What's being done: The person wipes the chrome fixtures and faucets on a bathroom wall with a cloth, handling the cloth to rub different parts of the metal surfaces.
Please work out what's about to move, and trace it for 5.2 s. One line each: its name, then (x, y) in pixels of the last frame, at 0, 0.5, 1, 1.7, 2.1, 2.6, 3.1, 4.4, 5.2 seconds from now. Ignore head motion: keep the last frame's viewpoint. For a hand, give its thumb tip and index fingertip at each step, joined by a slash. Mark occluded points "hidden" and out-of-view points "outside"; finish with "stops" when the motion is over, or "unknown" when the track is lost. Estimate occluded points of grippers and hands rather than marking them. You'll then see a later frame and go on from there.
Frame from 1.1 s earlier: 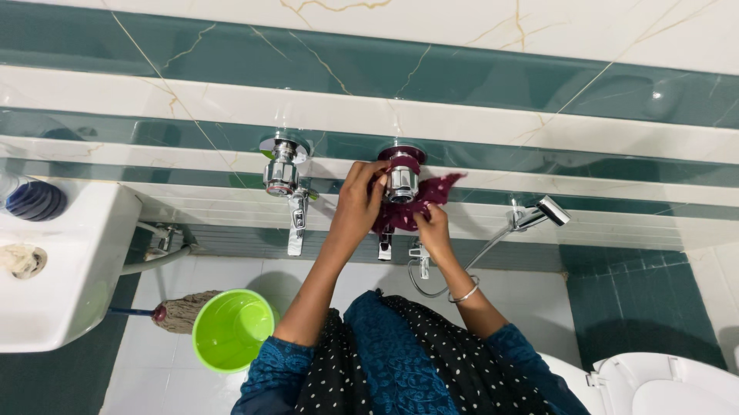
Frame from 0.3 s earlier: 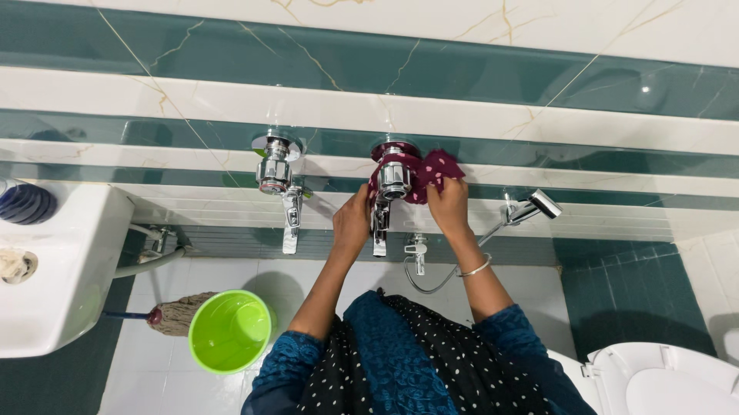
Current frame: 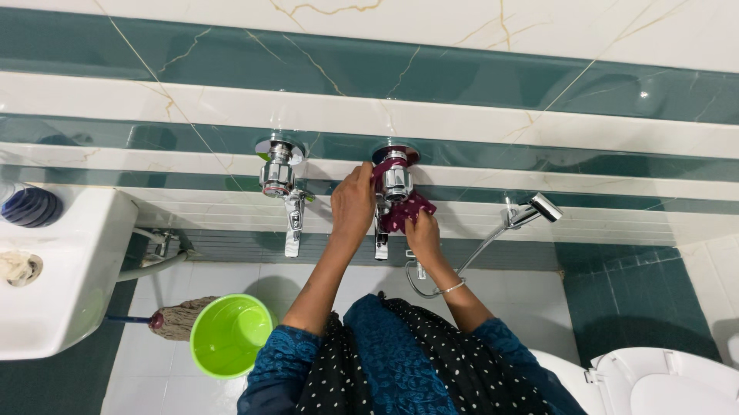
maroon patterned cloth: (405, 207) (405, 208) (413, 171) (412, 192) (408, 205) (401, 199) (390, 192) (413, 212) (397, 209)
left hand: (366, 180)/(366, 176) (372, 175)/(369, 170) (383, 197)/(395, 166) (379, 198)/(379, 168) (386, 185)/(381, 166) (385, 196)/(386, 177) (374, 199)/(370, 175) (390, 197)/(384, 190) (374, 204)/(367, 210)
right hand: (408, 214)/(412, 210) (412, 213)/(412, 209) (403, 188)/(411, 155) (410, 200)/(407, 183) (403, 216)/(404, 203) (400, 209)/(400, 195) (395, 204)/(393, 191) (404, 213)/(415, 197) (400, 213)/(405, 197)

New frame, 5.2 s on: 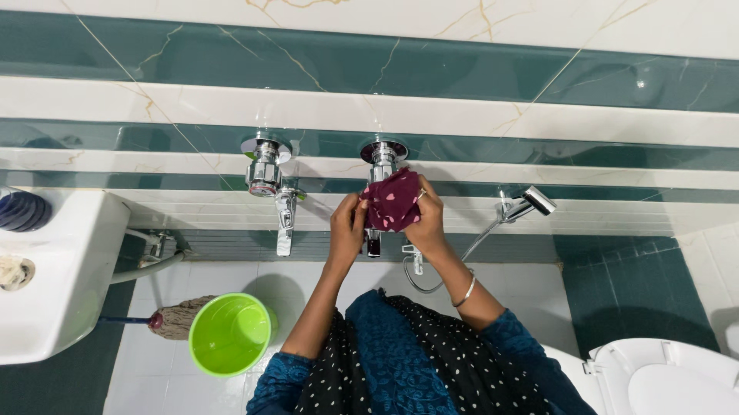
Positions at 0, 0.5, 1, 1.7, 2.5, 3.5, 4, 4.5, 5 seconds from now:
maroon patterned cloth: (393, 202) (396, 210) (404, 217) (400, 188) (367, 220) (383, 199) (382, 199) (268, 207) (265, 224)
left hand: (369, 197)/(362, 203) (365, 197)/(364, 199) (362, 198)/(355, 188) (380, 202)/(370, 180) (367, 239)/(350, 222) (375, 209)/(374, 182) (373, 211)/(371, 185) (268, 226)/(244, 194) (269, 234)/(246, 209)
right hand: (395, 206)/(400, 190) (393, 213)/(403, 199) (399, 214)/(411, 198) (394, 197)/(415, 168) (380, 232)/(377, 194) (382, 210)/(384, 194) (380, 207)/(382, 190) (284, 219)/(266, 188) (272, 228)/(259, 214)

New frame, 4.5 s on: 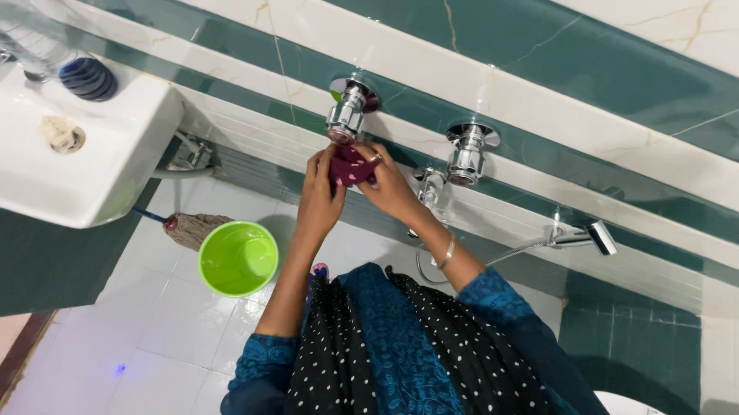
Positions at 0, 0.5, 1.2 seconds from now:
maroon patterned cloth: (351, 167) (335, 182) (338, 158)
left hand: (343, 186)/(335, 146) (335, 193)/(321, 160) (340, 180)/(329, 149)
right hand: (359, 185)/(356, 148) (341, 189)/(335, 170) (345, 173)/(337, 149)

